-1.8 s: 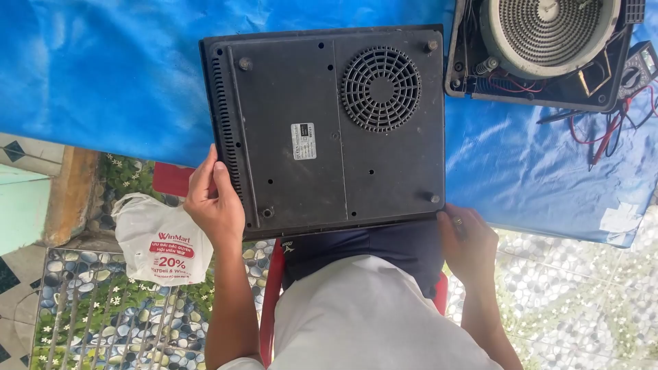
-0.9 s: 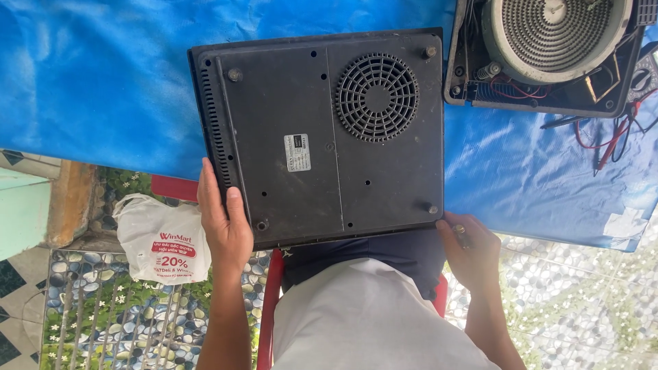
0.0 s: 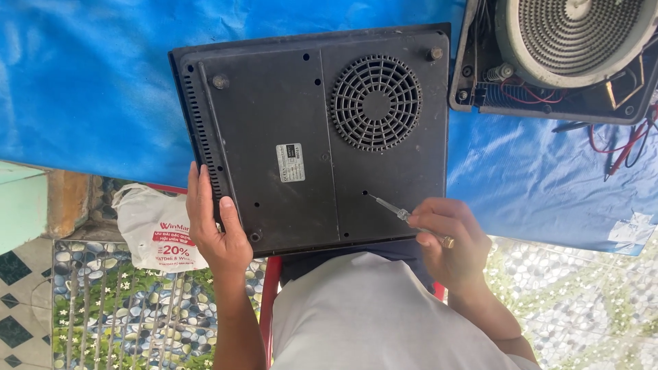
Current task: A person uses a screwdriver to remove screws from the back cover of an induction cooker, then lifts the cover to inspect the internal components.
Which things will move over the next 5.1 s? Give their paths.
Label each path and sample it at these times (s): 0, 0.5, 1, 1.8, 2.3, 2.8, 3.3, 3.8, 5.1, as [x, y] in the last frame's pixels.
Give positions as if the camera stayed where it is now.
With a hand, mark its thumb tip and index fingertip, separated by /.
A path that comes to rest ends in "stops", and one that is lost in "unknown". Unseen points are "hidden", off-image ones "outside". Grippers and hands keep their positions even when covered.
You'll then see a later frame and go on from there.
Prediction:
black vented back cover: [317, 142] [312, 141] [312, 145] [319, 150] [318, 162] [316, 165] [314, 168] stops
clear-handled screwdriver: [407, 217] [387, 213] [411, 218] [450, 234] [481, 260] [379, 261] [368, 265] [342, 257] [426, 257]
left hand: [221, 198]/[203, 167] [220, 197]/[201, 165] [221, 201]/[204, 169] [205, 218]/[195, 183] [227, 254]/[193, 234] [322, 263]/[300, 221] [303, 262]/[299, 218] [284, 248]/[286, 206] [184, 251]/[192, 223]
right hand: [419, 234]/[413, 220] [381, 227]/[385, 217] [419, 231]/[417, 224] [421, 239]/[448, 211] [489, 255]/[472, 245] [372, 263]/[375, 250] [364, 266]/[364, 257] [333, 250]/[324, 243] [432, 240]/[433, 231]

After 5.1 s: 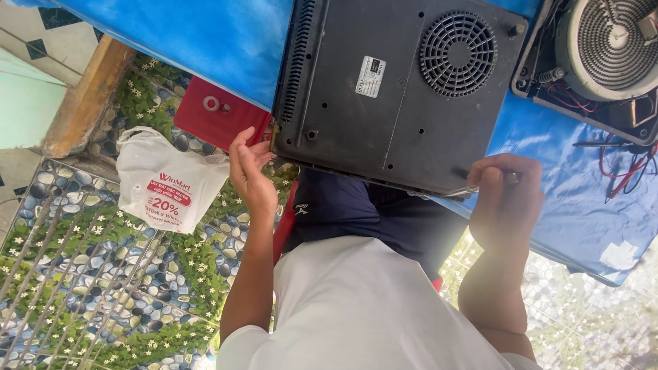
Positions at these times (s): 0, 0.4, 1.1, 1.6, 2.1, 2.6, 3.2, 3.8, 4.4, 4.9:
black vented back cover: [397, 87] [398, 87] [391, 86] [393, 80] [388, 82] [388, 84] [395, 127] [386, 131] [393, 126] [387, 125]
clear-handled screwdriver: [483, 185] [456, 186] [284, 140] [274, 145] [278, 149] [277, 152] [326, 35] [291, 50] [271, 61] [285, 60]
left hand: [242, 150]/[252, 130] [263, 136]/[272, 131] [266, 142]/[291, 147] [265, 141]/[285, 141] [259, 140]/[286, 160] [258, 139]/[286, 164] [313, 209]/[332, 239] [281, 121]/[282, 117] [290, 122]/[297, 160] [287, 124]/[296, 161]
right hand: [497, 164]/[492, 164] [456, 180]/[443, 173] [269, 138]/[268, 135] [254, 144]/[263, 140] [269, 151]/[276, 149] [269, 156]/[279, 157] [325, 23]/[337, 17] [276, 46]/[283, 40] [254, 65]/[264, 61] [272, 66]/[275, 59]

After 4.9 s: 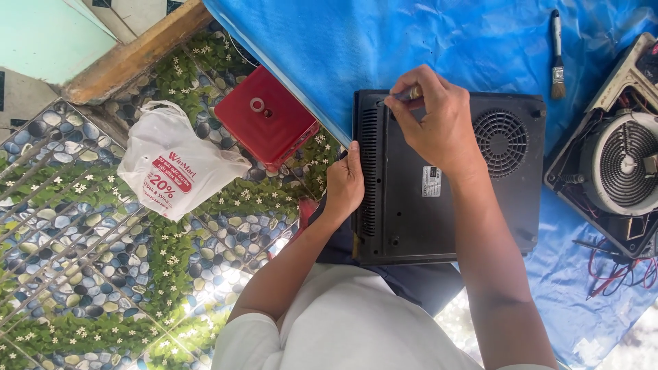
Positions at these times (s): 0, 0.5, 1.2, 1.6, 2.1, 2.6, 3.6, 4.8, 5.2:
black vented back cover: [447, 177] [446, 177] [453, 179] [450, 179] [457, 183] [462, 171] [560, 71] [485, 16] [485, 16]
black glass cooker top panel: hidden hidden [359, 147] [357, 136] hidden hidden [409, 221] [467, 173] [469, 180]
clear-handled screwdriver: [404, 97] [390, 94] [432, 100] [595, 98] [565, 220] [539, 221] [607, 193] [488, 135] [551, 256]
left hand: [357, 147]/[350, 182] [353, 150]/[364, 178] [349, 150]/[365, 178] [353, 149]/[352, 181] [350, 150]/[354, 162] [354, 125]/[358, 133] [334, 148]/[340, 143] [362, 156]/[365, 158] [351, 179]/[353, 177]
right hand: [388, 97]/[397, 93] [378, 90]/[392, 89] [418, 94]/[434, 97] [636, 78]/[635, 68] [550, 211]/[566, 202] [528, 207]/[533, 206] [571, 169]/[573, 162] [494, 117]/[447, 105] [534, 240]/[553, 244]

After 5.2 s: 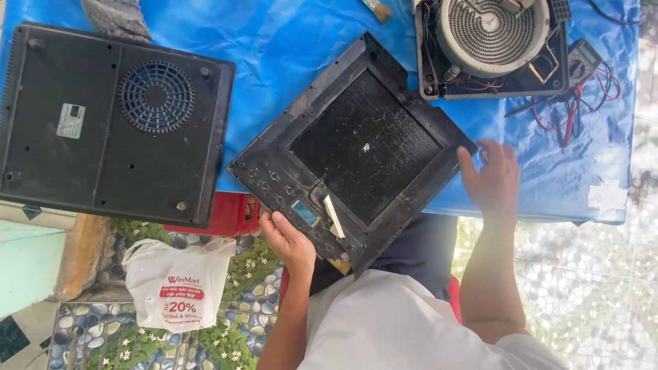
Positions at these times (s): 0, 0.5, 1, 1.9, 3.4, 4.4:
black glass cooker top panel: [352, 156] [339, 168] [313, 161] [154, 109] [167, 115] [167, 115]
clear-handled screwdriver: [483, 154] [470, 172] [469, 158] [366, 84] [483, 173] hidden
open cooker base with heating coil: [491, 39] [491, 39] [491, 39] [491, 39] [498, 52] [414, 165]
small white plastic strip: [334, 216] [322, 231] [305, 237] [149, 179] [160, 182] [160, 182]
left hand: [277, 218]/[280, 213] [263, 238]/[263, 229] [235, 248]/[238, 241] [70, 204]/[86, 215] [316, 167]/[333, 176] [312, 185]/[326, 195]
right hand: [460, 151]/[478, 143] [448, 171]/[452, 166] [445, 153]/[441, 136] [348, 83]/[350, 70] [506, 131]/[518, 139] [515, 139]/[512, 140]

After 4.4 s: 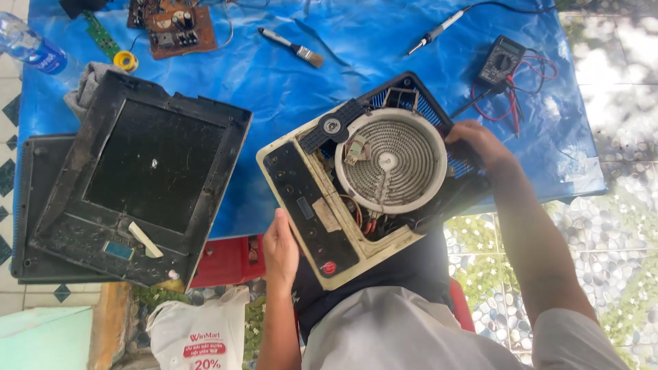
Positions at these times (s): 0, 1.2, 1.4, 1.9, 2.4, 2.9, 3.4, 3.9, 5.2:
black glass cooker top panel: [144, 180] [144, 180] [144, 180] [144, 180] [144, 180] [151, 181] [178, 171] [183, 166] [197, 172]
clear-handled screwdriver: hidden [460, 117] [458, 151] [470, 134] [480, 124] [470, 128] [466, 136] [368, 173] [305, 212]
open cooker base with heating coil: [372, 180] [373, 137] [373, 140] [387, 151] [377, 164] stops
small white plastic strip: [145, 239] [145, 239] [145, 239] [145, 239] [145, 239] [145, 239] [153, 237] [188, 156] [246, 161]
left hand: [279, 217]/[298, 224] [259, 205]/[259, 193] [283, 200]/[284, 208] [319, 222]/[320, 259] [231, 243]/[254, 247] [182, 247]/[213, 235] [211, 242]/[231, 234] [172, 223]/[201, 200] [186, 267]/[215, 252]
right hand: [446, 137]/[446, 139] [438, 118]/[456, 107] [442, 147]/[437, 143] [457, 135]/[447, 129] [465, 120]/[465, 107] [442, 118]/[437, 108] [437, 126]/[431, 117] [342, 171]/[335, 165] [286, 219]/[275, 215]

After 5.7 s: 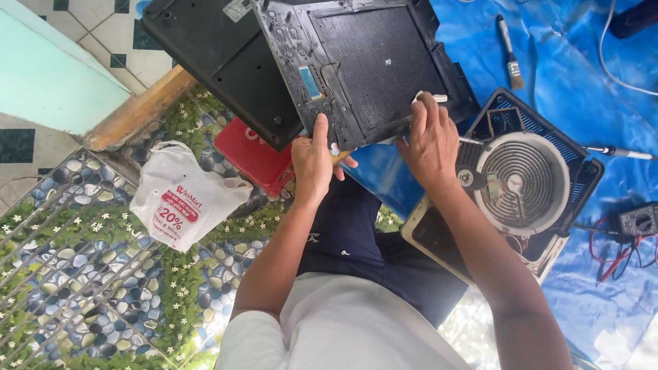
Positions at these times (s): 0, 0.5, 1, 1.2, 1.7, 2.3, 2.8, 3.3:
black glass cooker top panel: [365, 67] [371, 37] outside outside outside outside outside outside
clear-handled screwdriver: [468, 141] [491, 99] hidden hidden hidden hidden outside [441, 35]
small white plastic strip: [434, 98] hidden hidden hidden hidden outside outside [451, 42]
left hand: [324, 121]/[345, 145] [353, 75]/[372, 114] [279, 57]/[363, 82] [308, 99]/[363, 137] [334, 165]/[328, 206] [336, 202]/[324, 213] [313, 206]/[311, 221] [313, 207]/[312, 218]
right hand: [404, 132]/[414, 111] [436, 101]/[416, 85] [442, 37]/[451, 50] [460, 9]/[484, 23] outside outside outside [380, 19]/[373, 33]

